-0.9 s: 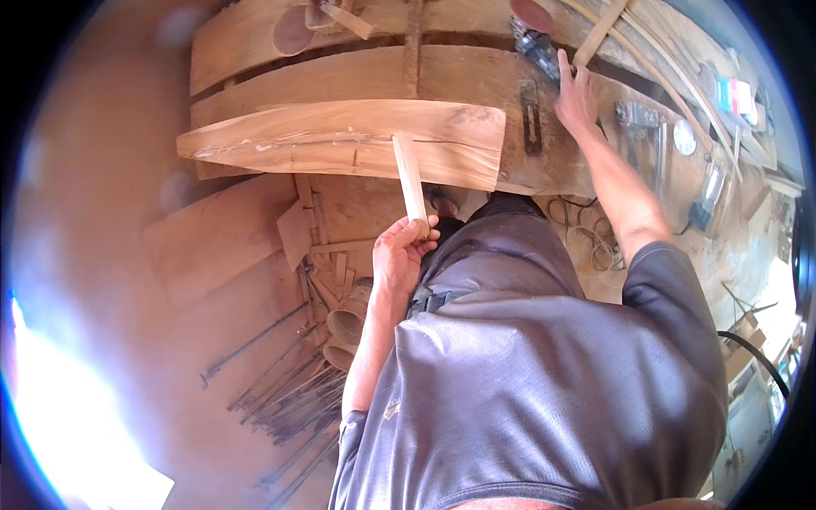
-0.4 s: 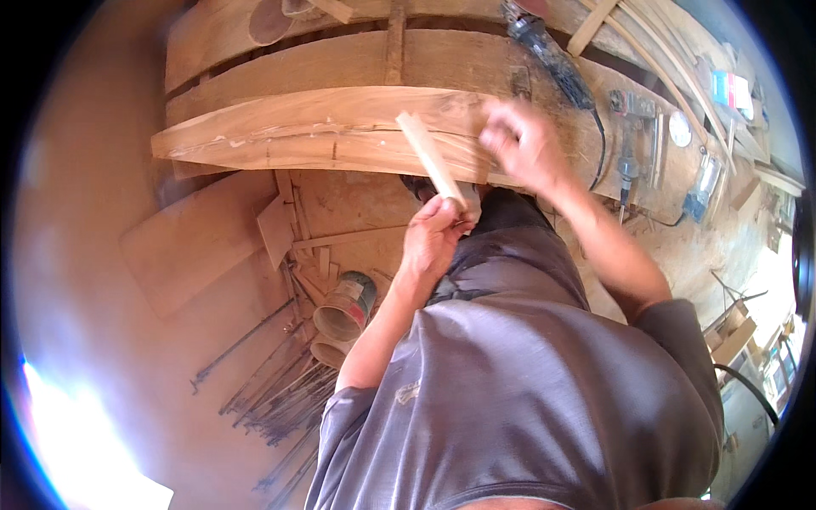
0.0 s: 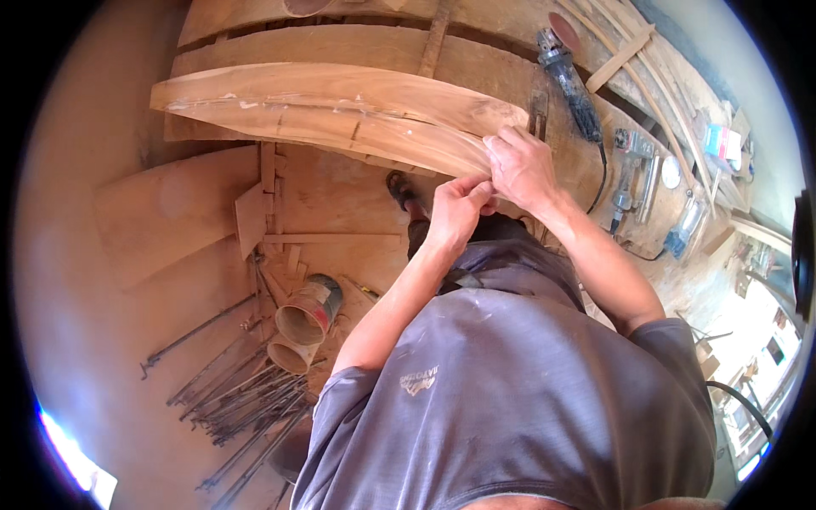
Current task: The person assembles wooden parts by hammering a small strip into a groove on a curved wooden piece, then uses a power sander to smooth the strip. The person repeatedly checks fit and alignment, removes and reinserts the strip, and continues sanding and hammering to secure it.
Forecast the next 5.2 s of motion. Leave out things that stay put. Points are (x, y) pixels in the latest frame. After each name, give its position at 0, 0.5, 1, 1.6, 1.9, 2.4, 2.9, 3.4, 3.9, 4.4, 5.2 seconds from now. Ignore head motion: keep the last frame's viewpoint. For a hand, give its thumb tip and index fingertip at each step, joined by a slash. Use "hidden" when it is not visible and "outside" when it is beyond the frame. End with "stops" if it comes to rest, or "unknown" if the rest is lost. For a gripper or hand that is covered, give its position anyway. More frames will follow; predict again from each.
small flat wooden strip: (453, 153) (456, 143) (458, 132) (371, 79) (408, 38) (369, 79) (369, 62) stops
slotted metal plane blade: (539, 112) (539, 112) (539, 112) (539, 112) (539, 112) (540, 111) (531, 126) (556, 122) (357, 22) (316, 87) (390, 155)
wooden-handled hammer: (436, 36) (436, 36) (436, 36) (436, 36) (436, 36) (436, 36) (436, 36) (436, 36) (436, 36) (450, 50) (459, 290)
left hand: (490, 183)/(499, 185) (451, 175)/(454, 169) (421, 153)/(422, 133) (377, 103)/(385, 95) (375, 45)/(380, 44) (355, 71)/(358, 69) (459, 101)/(473, 92) (433, 166)/(459, 154) (384, 108)/(397, 73) (331, 156)/(345, 130) (398, 205)/(415, 200)
right hand: (495, 155)/(492, 146) (485, 147)/(483, 138) (525, 159)/(529, 144) (542, 216)/(540, 210) (539, 189)/(537, 180) (524, 130)/(550, 126) (536, 148)/(551, 145) (553, 150)/(556, 148) (439, 44)/(440, 54) (426, 39)/(438, 40) (427, 282)/(430, 292)

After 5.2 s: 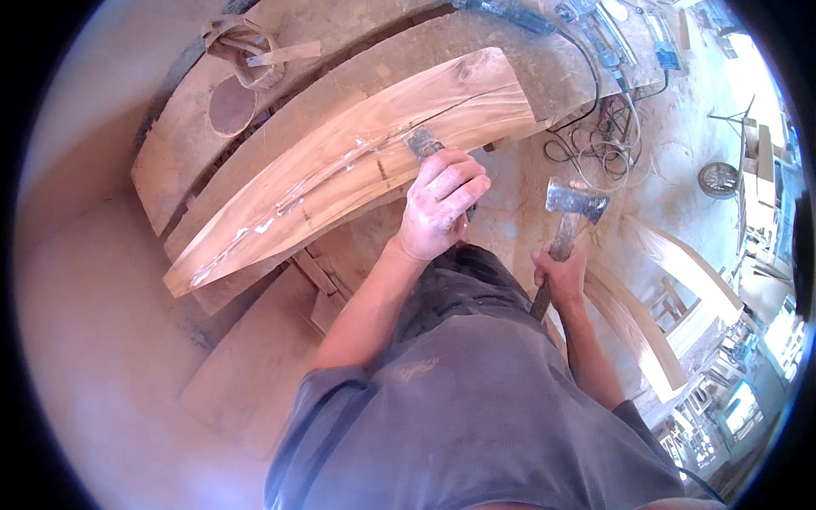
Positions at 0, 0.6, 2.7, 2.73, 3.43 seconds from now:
slotted metal plane blade: (436, 161) (442, 168) (458, 137) (458, 138) (444, 157)
wooden-handled hammer: (565, 236) (543, 240) (541, 251) (543, 252) (535, 244)
left hand: (470, 202)/(485, 183) (476, 199)/(480, 172) (497, 151)/(501, 138) (496, 152)/(502, 136) (483, 177)/(483, 164)
right hand: (536, 251)/(544, 257) (513, 261)/(522, 268) (510, 262)/(521, 269) (512, 262)/(524, 270) (502, 253)/(513, 261)

